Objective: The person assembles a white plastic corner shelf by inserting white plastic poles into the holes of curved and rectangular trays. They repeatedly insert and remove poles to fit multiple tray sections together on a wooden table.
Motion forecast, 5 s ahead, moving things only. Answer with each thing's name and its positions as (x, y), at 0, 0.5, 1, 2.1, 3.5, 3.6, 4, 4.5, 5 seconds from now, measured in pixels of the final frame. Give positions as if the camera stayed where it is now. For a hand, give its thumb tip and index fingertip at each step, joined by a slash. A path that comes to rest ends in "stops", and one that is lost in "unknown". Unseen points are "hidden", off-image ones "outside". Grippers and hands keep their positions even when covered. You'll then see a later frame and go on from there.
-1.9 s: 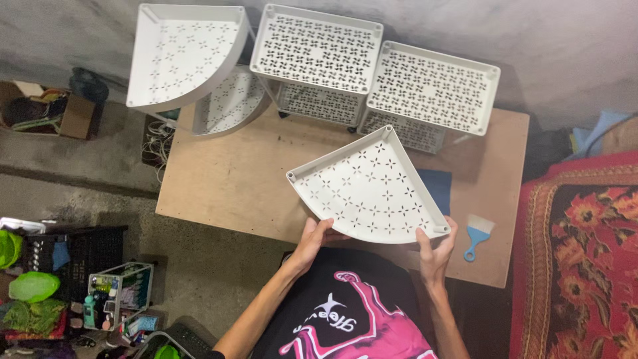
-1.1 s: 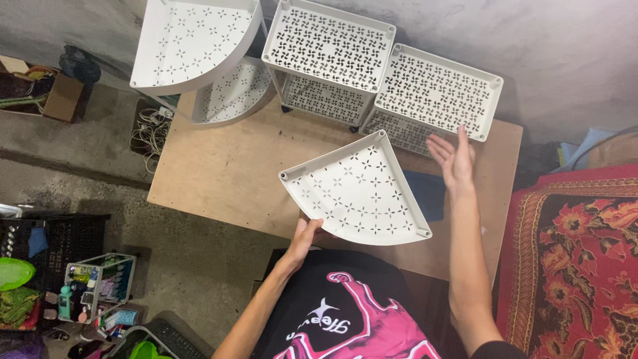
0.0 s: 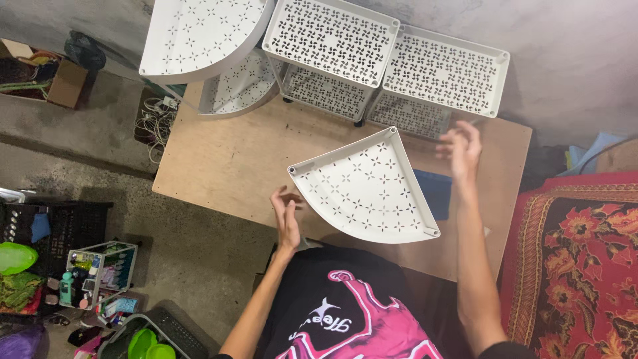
white corner tray: (369, 191) (369, 194) (364, 199) (362, 195) (372, 209) (374, 207) (376, 214) (354, 199) (381, 198)
left hand: (292, 199)/(286, 185) (302, 182)/(302, 170) (298, 182)/(301, 175) (296, 175)/(295, 172) (427, 256)/(428, 249) (427, 255)/(427, 247) (431, 260)/(429, 252) (428, 254)/(430, 240) (445, 204)/(448, 177)
right hand: (454, 130)/(458, 122) (296, 212)/(299, 188) (303, 202)/(302, 198) (301, 208)/(299, 202) (389, 235)/(389, 237) (387, 234)/(387, 237) (392, 231)/(389, 239) (433, 243)/(434, 228) (396, 171)/(398, 153)

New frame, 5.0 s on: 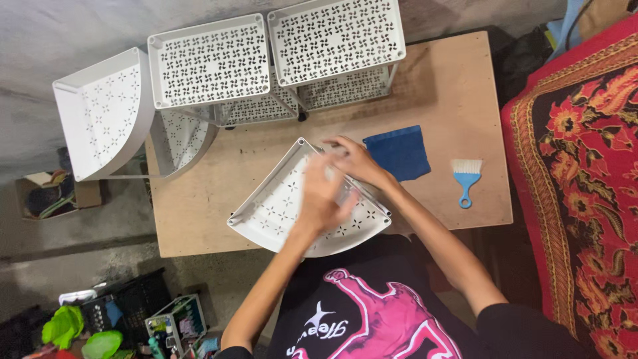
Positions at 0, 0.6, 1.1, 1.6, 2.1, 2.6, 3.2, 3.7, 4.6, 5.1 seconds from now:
white corner tray: (299, 207) (328, 212) (325, 217) (296, 237) (272, 240) (239, 248) (190, 263) (226, 244) (203, 222) (190, 217)
white plastic pole: hidden hidden hidden (350, 147) (347, 135) (339, 127) (333, 137) stops
left hand: (358, 190)/(348, 163) (327, 154)/(317, 158) (351, 158)/(338, 162) (346, 177)/(329, 182) (303, 178)/(291, 185) (151, 226)/(190, 214) (141, 255)/(168, 265) (219, 249)/(198, 256) (202, 258)/(194, 247) (200, 238)/(185, 233)
right hand: (333, 160)/(327, 142) (315, 159)/(322, 162) (328, 152)/(343, 158) (333, 137)/(348, 144) (332, 130)/(344, 138) (335, 138)/(334, 102) (249, 260)/(248, 228) (270, 237)/(269, 224) (239, 231)/(247, 230) (261, 228)/(263, 225)

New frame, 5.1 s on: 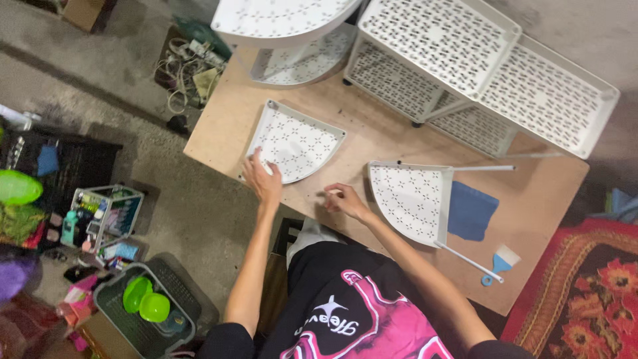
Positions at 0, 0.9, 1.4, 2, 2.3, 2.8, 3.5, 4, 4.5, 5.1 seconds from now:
white corner tray: (412, 200) (421, 195) (402, 191) (395, 197) (397, 195) (396, 196) (408, 197) (400, 201) stops
white plastic pole: (471, 262) (478, 262) (499, 268) (488, 269) (486, 272) (488, 274) (506, 245) (437, 208) (350, 217) (293, 182)
left hand: (270, 164)/(260, 149) (450, 258)/(474, 241) (439, 247)/(454, 237) (439, 252)/(454, 242) (444, 252)/(460, 245) (443, 252)/(460, 245) (452, 251)/(467, 240) (423, 232)/(426, 224) (344, 234)/(341, 230) (292, 206)/(288, 197)
right hand: (328, 194)/(325, 190) (460, 264)/(468, 264) (486, 263)/(489, 258) (475, 264)/(481, 259) (475, 264)/(478, 258) (479, 270)/(480, 261) (505, 243)/(493, 242) (434, 221)/(431, 212) (348, 230)/(345, 222) (296, 189)/(297, 187)

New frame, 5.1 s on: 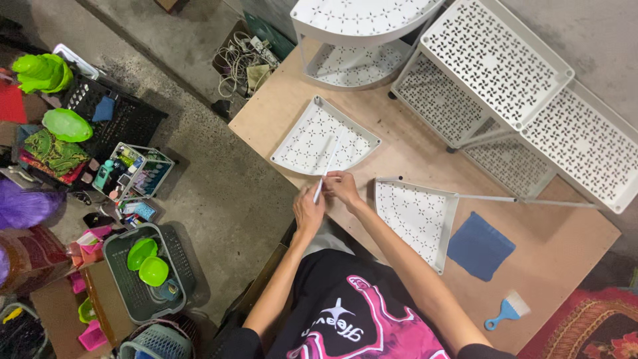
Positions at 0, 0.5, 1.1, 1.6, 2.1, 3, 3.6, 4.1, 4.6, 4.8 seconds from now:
white plastic pole: (324, 172) (312, 136) (301, 123) (297, 131) stops
white plastic pole: (389, 178) (389, 178) (389, 178) (399, 177) (395, 175) (401, 156) (345, 169) (320, 148) (315, 142) (310, 138)
left hand: (320, 192)/(318, 182) (295, 163)/(293, 152) (298, 152)/(290, 144) (386, 191)/(385, 170) (383, 183)/(390, 169) (380, 184)/(378, 168) (337, 193)/(336, 188) (303, 171)/(302, 162) (296, 167)/(295, 156) (297, 164)/(293, 153)
right hand: (325, 179)/(325, 178) (303, 166)/(303, 152) (357, 200)/(351, 191) (397, 184)/(407, 172) (395, 177)/(394, 171) (403, 157)/(401, 148) (344, 174)/(344, 170) (318, 157)/(320, 150) (311, 163)/(313, 147) (310, 164)/(310, 148)

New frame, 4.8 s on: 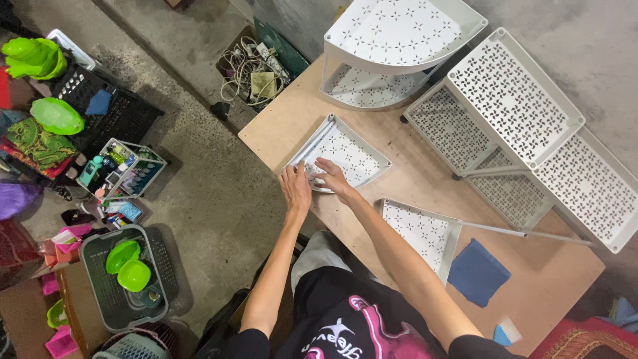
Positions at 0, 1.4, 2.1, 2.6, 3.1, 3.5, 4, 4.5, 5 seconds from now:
white plastic pole: (315, 148) (301, 139) stops
white plastic pole: (493, 228) (511, 224) (541, 223) (439, 222) (360, 174) (328, 170) (314, 156) (305, 140) (305, 140)
left hand: (305, 174)/(302, 162) (460, 253)/(471, 211) (459, 251)/(472, 209) (435, 233)/(435, 226) (356, 202)/(353, 195) (317, 194)/(315, 187) (301, 181)/(298, 172) (330, 185)/(328, 174) (397, 213)/(404, 198)
right hand: (317, 175)/(318, 158) (510, 224)/(515, 227) (558, 229)/(567, 218) (459, 212)/(460, 206) (359, 187)/(357, 180) (328, 172)/(331, 170) (314, 177)/(319, 159) (360, 180)/(357, 167) (470, 244)/(474, 235)

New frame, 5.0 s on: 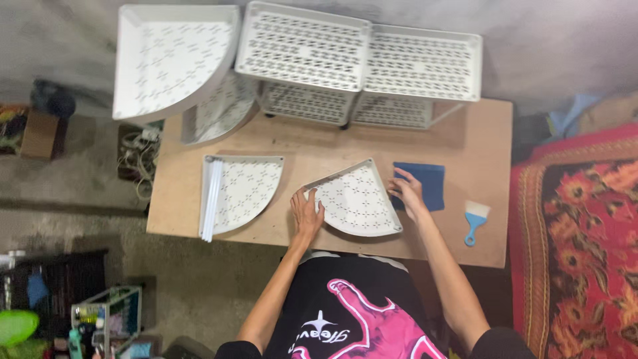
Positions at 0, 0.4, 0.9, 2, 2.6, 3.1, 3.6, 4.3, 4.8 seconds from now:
white corner tray: (356, 201) (356, 203) (348, 200) (298, 197) (236, 194) (235, 193) (210, 203) stops
left hand: (320, 203)/(314, 188) (333, 199)/(326, 178) (316, 205)/(297, 186) (244, 225)/(254, 215) (218, 236)/(207, 245) (209, 236)/(207, 241) (183, 247)/(184, 252) (245, 228)/(242, 229) (318, 177)/(314, 173)
right hand: (395, 178)/(395, 168) (416, 201)/(421, 191) (393, 215)/(392, 204) (351, 203)/(358, 187) (264, 181)/(269, 162) (258, 181)/(266, 169) (229, 190)/(239, 179) (271, 180)/(272, 185) (375, 152)/(368, 151)

